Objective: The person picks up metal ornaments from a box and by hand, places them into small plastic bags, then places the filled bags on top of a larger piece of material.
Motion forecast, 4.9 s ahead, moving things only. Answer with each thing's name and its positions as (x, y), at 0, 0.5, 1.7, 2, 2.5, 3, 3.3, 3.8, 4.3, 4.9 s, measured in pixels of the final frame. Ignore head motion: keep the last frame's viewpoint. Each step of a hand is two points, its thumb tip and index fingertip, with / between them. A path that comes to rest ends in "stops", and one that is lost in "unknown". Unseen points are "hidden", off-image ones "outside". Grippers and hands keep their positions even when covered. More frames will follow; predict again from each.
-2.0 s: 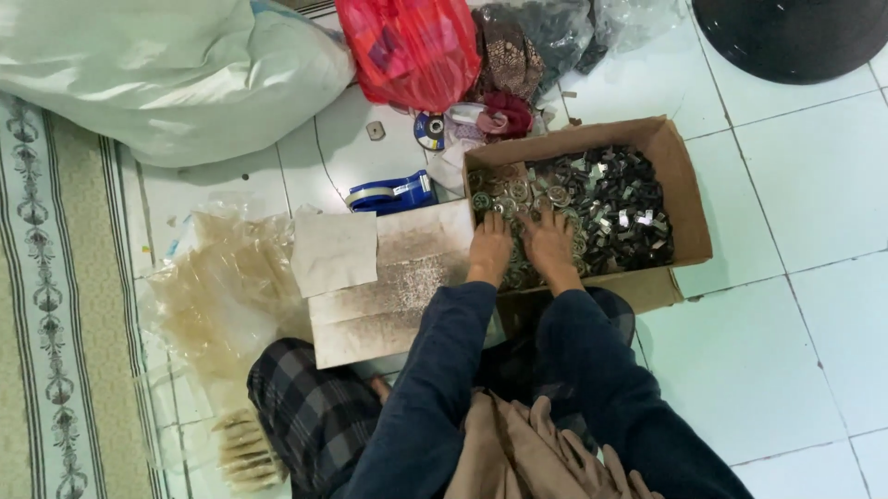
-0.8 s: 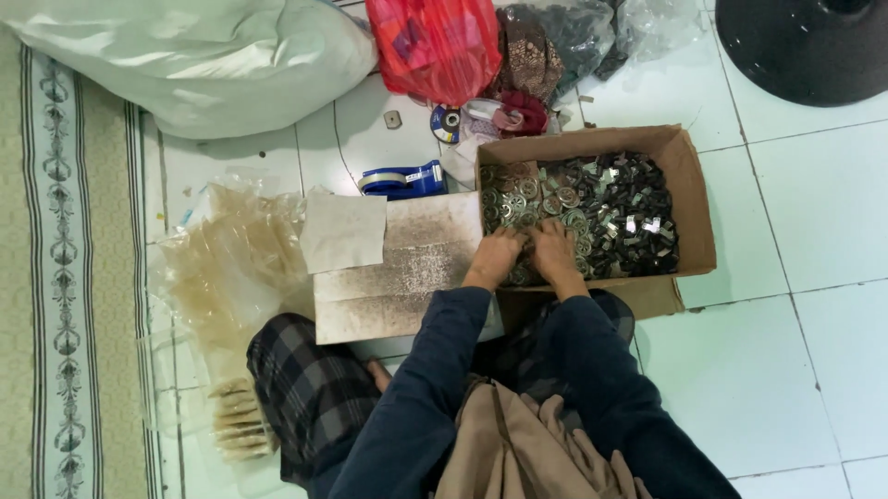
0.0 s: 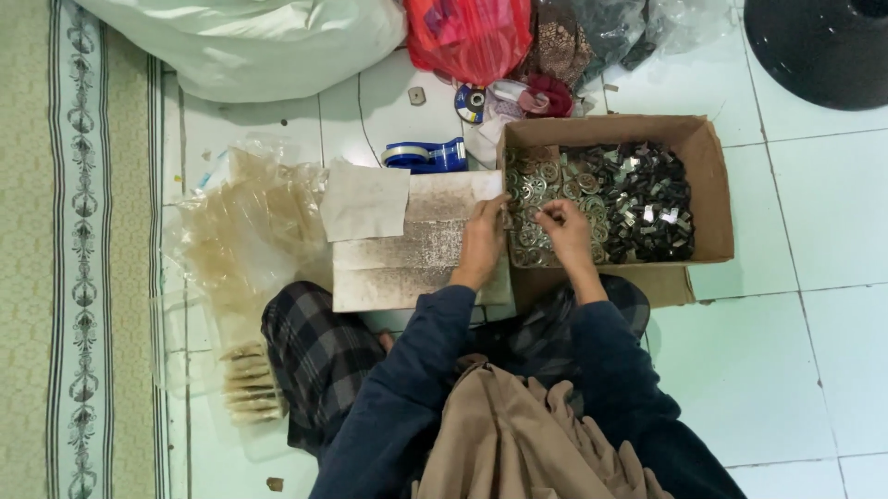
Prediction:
silver ring ornament: (502, 205) (424, 211) (429, 215) stops
silver ring ornament: (541, 215) (449, 211) stops
silver ring ornament: hidden hidden hidden (527, 212) (426, 231) stops
silver ring ornament: hidden hidden hidden (549, 212) (453, 229) stops
left hand: (499, 219)/(510, 199) (427, 218)/(425, 195) (528, 221)/(533, 216) (535, 214)/(532, 207) (430, 231)/(420, 219) (527, 217)/(531, 216) (521, 228)/(517, 228) (523, 223)/(522, 224) (529, 221)/(534, 214) (424, 248)/(424, 237)
right hand: (539, 214)/(546, 210) (489, 203)/(489, 193) (545, 222)/(546, 215) (550, 210)/(552, 205) (464, 220)/(462, 209) (546, 220)/(545, 209) (540, 227)/(525, 208) (538, 229)/(524, 211) (539, 219)/(537, 219) (457, 233)/(455, 228)

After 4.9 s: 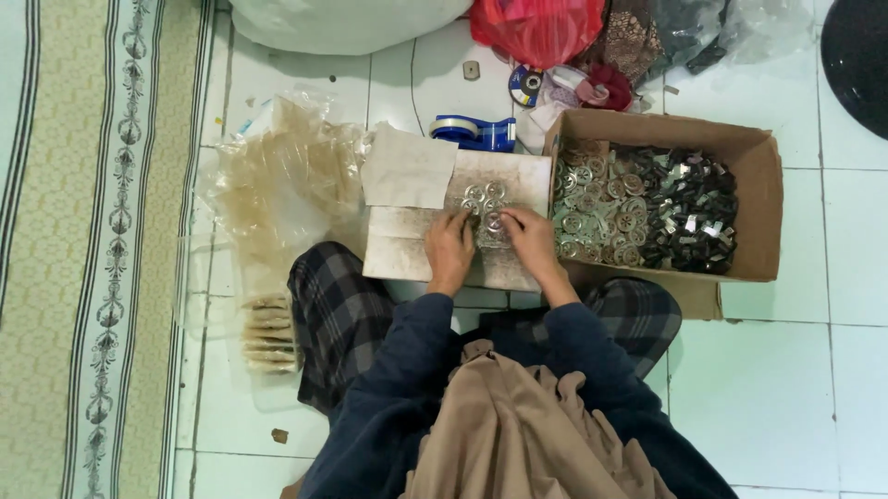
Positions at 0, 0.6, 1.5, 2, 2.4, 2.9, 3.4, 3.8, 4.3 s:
silver ring ornament: hidden hidden (600, 219) (591, 200) (485, 233) stops
left hand: (467, 223)/(468, 212) (572, 216)/(579, 212) (574, 206)/(578, 201) (555, 197)/(560, 190) (476, 235)/(472, 220) (573, 230)/(580, 225) (567, 241)/(569, 246) (579, 233)/(587, 220) (576, 231)/(578, 212)
right hand: (502, 212)/(500, 207) (588, 220)/(586, 208) (604, 213)/(608, 207) (604, 195)/(601, 190) (490, 228)/(487, 219) (596, 229)/(592, 223) (599, 247)/(590, 241) (605, 227)/(605, 220) (593, 218)/(594, 215)

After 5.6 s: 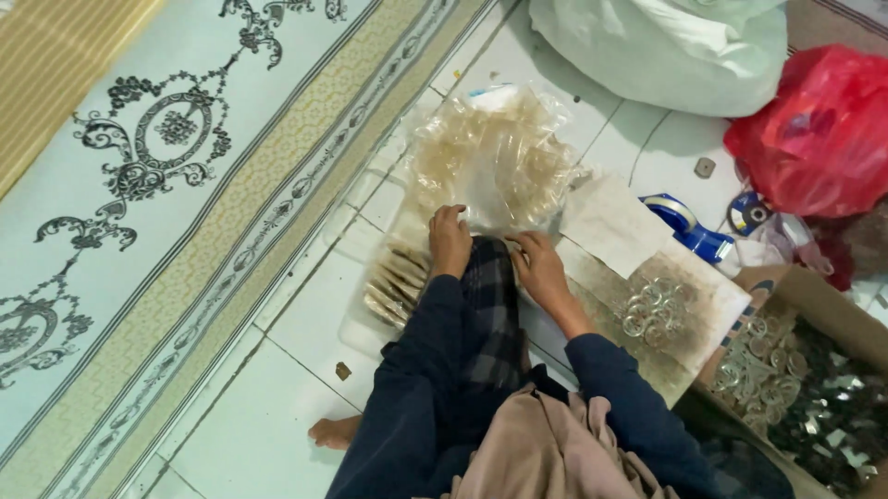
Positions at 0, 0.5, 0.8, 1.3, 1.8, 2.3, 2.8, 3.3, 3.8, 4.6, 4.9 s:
clear plastic bag: hidden hidden (481, 202) (545, 263) (591, 299) (614, 316) (615, 323) (628, 323) (675, 319) (650, 318) (661, 328)
left hand: (461, 224)/(463, 208) (447, 216)/(443, 212) (458, 204)/(458, 204) (519, 228)/(519, 229) (610, 343)/(618, 303) (603, 325)/(628, 310) (611, 319)/(623, 311) (627, 316)/(633, 309) (654, 297)/(674, 283) (648, 308)/(656, 297) (661, 305)/(666, 294)
right hand: (512, 248)/(507, 236) (463, 239)/(462, 228) (479, 237)/(482, 222) (562, 291)/(559, 283) (607, 313)/(606, 324) (668, 329)/(674, 325) (651, 336)/(664, 322) (667, 339)/(666, 335) (638, 331)/(653, 308) (648, 330)/(663, 321) (682, 335)/(683, 335)

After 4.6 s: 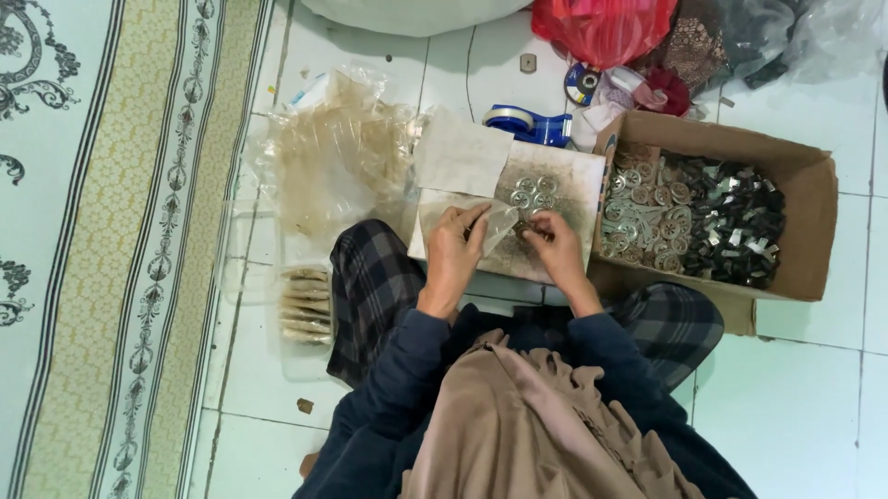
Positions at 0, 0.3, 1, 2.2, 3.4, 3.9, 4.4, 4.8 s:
clear plastic bag: (488, 225) (496, 228) (490, 219) (516, 222) (516, 227) (503, 218) stops
left hand: (480, 217)/(485, 203) (482, 209)/(487, 197) (469, 200)/(477, 190) (500, 199)/(503, 192) (500, 209)/(501, 204) (475, 198)/(479, 193) (461, 198)/(469, 190) (469, 198)/(476, 191)
right hand: (525, 232)/(533, 218) (513, 225)/(511, 225) (515, 224)/(521, 195) (558, 211)/(569, 197) (543, 225)/(554, 211) (542, 178)/(543, 165) (518, 213)/(524, 194) (529, 205)/(541, 187)

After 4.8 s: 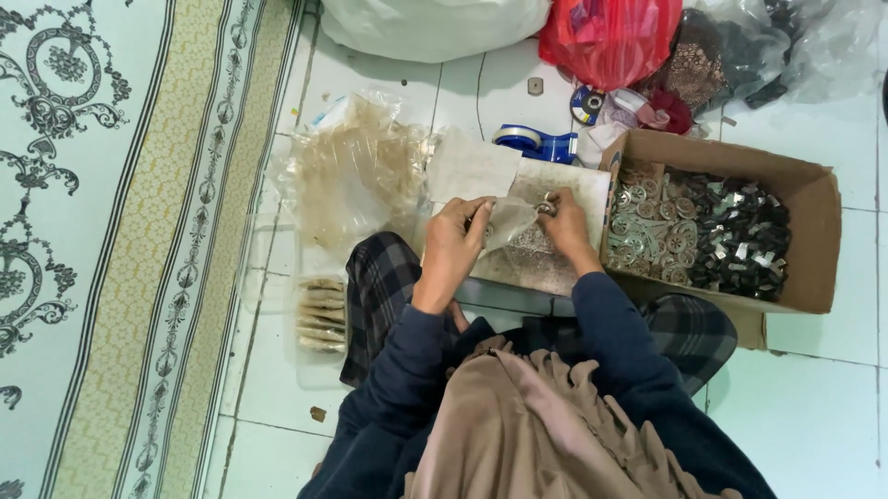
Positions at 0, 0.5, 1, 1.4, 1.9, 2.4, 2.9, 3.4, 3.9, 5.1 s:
clear plastic bag: (506, 223) (512, 223) (480, 227) (464, 226) (504, 198) (516, 204) (550, 215) (558, 209) (551, 213) (560, 212)
left hand: (481, 204)/(487, 198) (488, 204)/(496, 198) (464, 187)/(470, 182) (445, 193)/(454, 187) (430, 193)/(438, 184) (490, 230)/(490, 236) (563, 255)/(555, 261) (555, 258)/(553, 262) (555, 258)/(541, 258) (568, 268)/(571, 264)
right hand: (538, 216)/(549, 198) (545, 209)/(556, 192) (486, 198)/(477, 191) (473, 247)/(467, 191) (514, 197)/(537, 204) (523, 203)/(537, 194) (563, 170)/(574, 169) (579, 166)/(588, 167) (564, 176)/(572, 178) (574, 165)/(576, 159)

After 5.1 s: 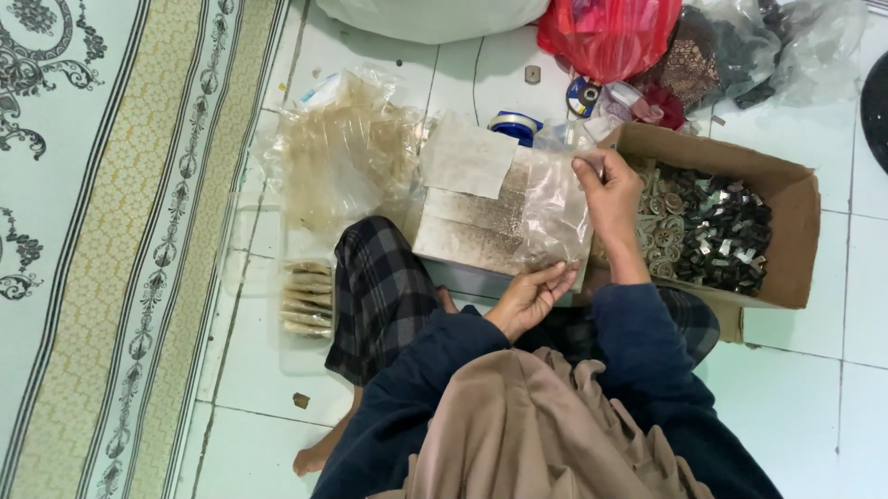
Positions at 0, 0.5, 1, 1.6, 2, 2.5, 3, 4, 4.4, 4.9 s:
clear plastic bag: (558, 208) (558, 210) (570, 193) (535, 237) (533, 250) (536, 237) (534, 226) (535, 221) stops
left hand: (563, 265)/(565, 261) (554, 254)/(546, 258) (539, 254)/(539, 230) (510, 217)/(523, 213) (544, 266)/(561, 236) (510, 268)/(526, 255) (520, 268)/(527, 246) (519, 222)/(510, 219) (517, 237)/(525, 231) (514, 227)/(517, 226)
right hand: (575, 161)/(578, 155) (574, 167)/(578, 164) (603, 172)/(617, 166) (551, 283)/(552, 270) (539, 310)/(535, 303) (558, 263)/(555, 258) (542, 227)/(553, 212) (546, 228)/(554, 220) (552, 234)/(546, 231) (551, 229)/(551, 227)

